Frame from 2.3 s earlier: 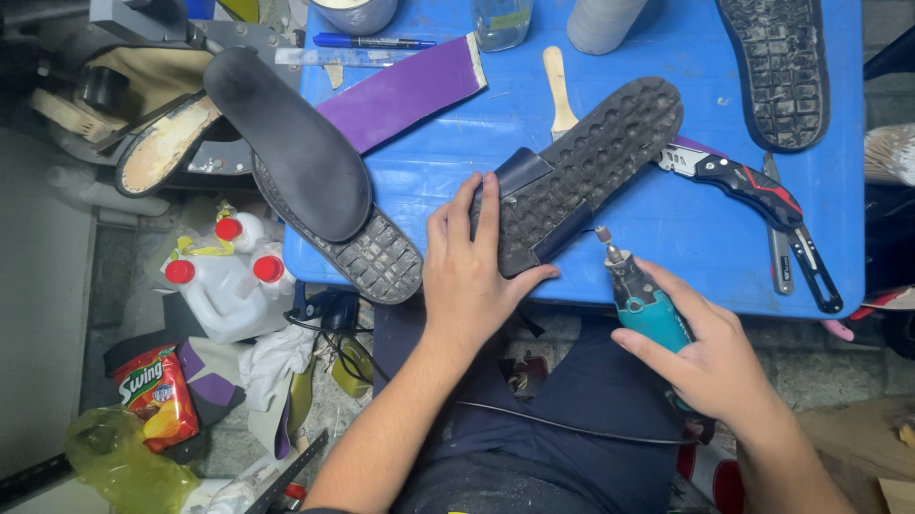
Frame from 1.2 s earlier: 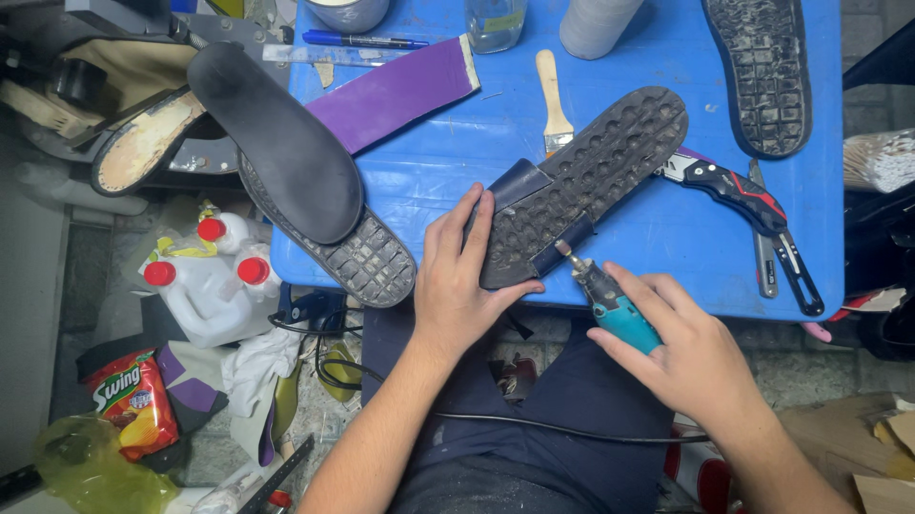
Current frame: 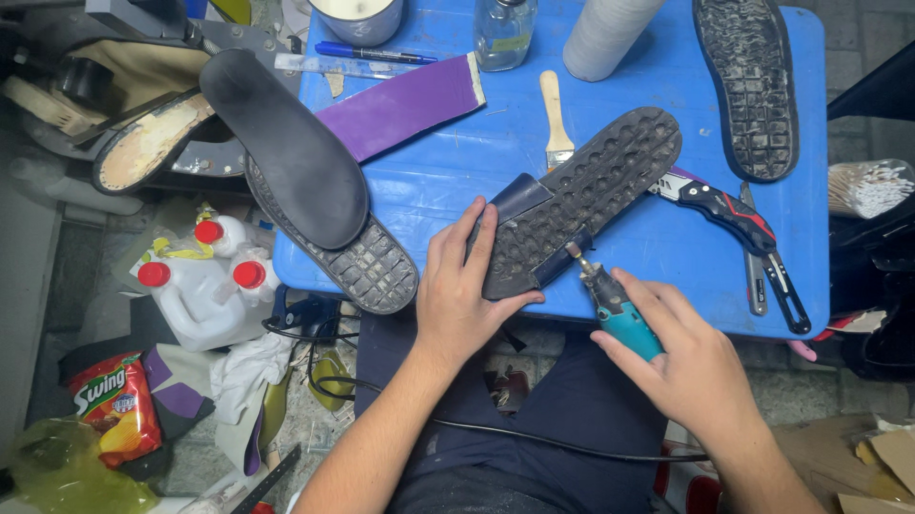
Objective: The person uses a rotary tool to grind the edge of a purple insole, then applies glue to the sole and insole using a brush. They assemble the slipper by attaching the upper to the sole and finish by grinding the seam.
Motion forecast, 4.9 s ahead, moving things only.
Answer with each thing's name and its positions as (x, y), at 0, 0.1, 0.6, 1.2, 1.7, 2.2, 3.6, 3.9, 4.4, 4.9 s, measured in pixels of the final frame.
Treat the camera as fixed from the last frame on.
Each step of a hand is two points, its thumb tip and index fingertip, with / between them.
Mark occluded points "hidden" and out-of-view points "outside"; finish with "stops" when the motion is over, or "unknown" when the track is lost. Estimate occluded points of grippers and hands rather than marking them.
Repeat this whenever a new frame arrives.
teal rotary tool: (623, 321) (629, 318) (624, 322) (619, 323) (608, 331) (608, 332) (611, 331) (601, 337) stops
right hand: (599, 339)/(619, 270) (602, 337)/(622, 270) (598, 340)/(616, 270) (596, 337)/(617, 270) (588, 345)/(604, 277) (588, 347)/(604, 280) (585, 348)/(601, 281) (581, 353)/(596, 285) stops

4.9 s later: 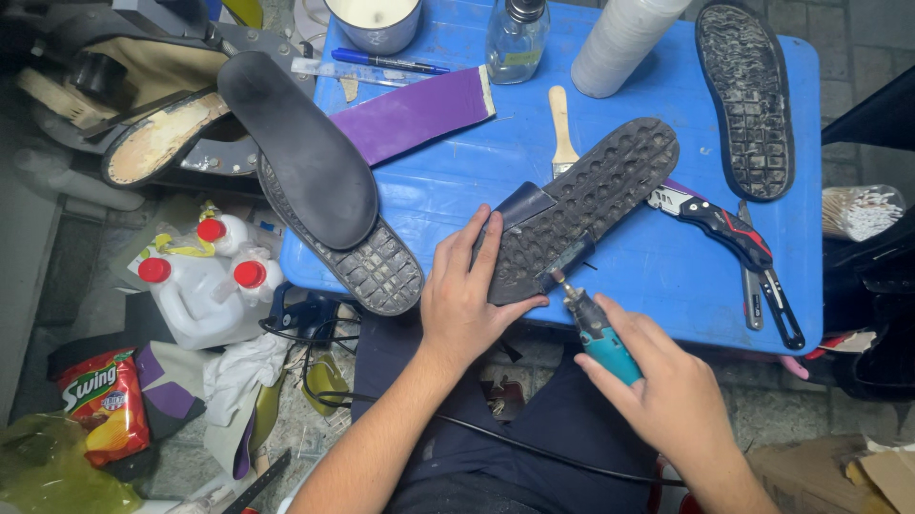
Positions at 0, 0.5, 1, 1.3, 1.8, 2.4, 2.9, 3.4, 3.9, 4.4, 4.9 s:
teal rotary tool: (605, 346) (602, 351) (597, 353) (593, 356) (634, 326) (629, 319) (632, 327) (614, 338) (608, 344) (602, 343) (600, 344)
right hand: (581, 362)/(599, 295) (578, 366)/(595, 300) (574, 367)/(590, 300) (572, 366)/(590, 300) (608, 345)/(633, 277) (604, 338)/(624, 271) (606, 344)/(627, 274) (593, 354)/(609, 284) (583, 360)/(599, 289) (580, 362)/(593, 290) (575, 364)/(588, 294)

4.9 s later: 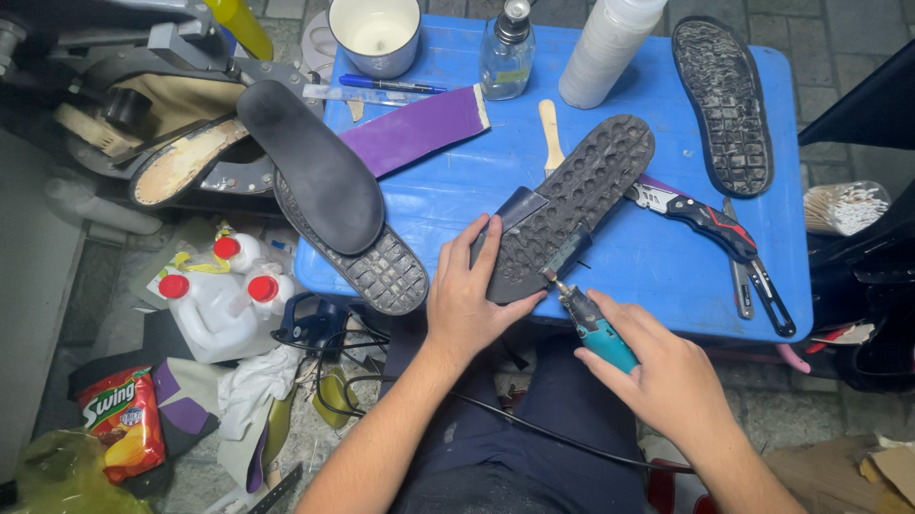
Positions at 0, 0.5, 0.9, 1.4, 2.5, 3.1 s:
teal rotary tool: (602, 337) (606, 336) (603, 345) (614, 332) (635, 301) (640, 305)
right hand: (579, 357)/(588, 290) (583, 357)/(592, 291) (581, 361)/(591, 292) (593, 349)/(605, 282) (611, 321)/(629, 257) (614, 321)/(634, 256)

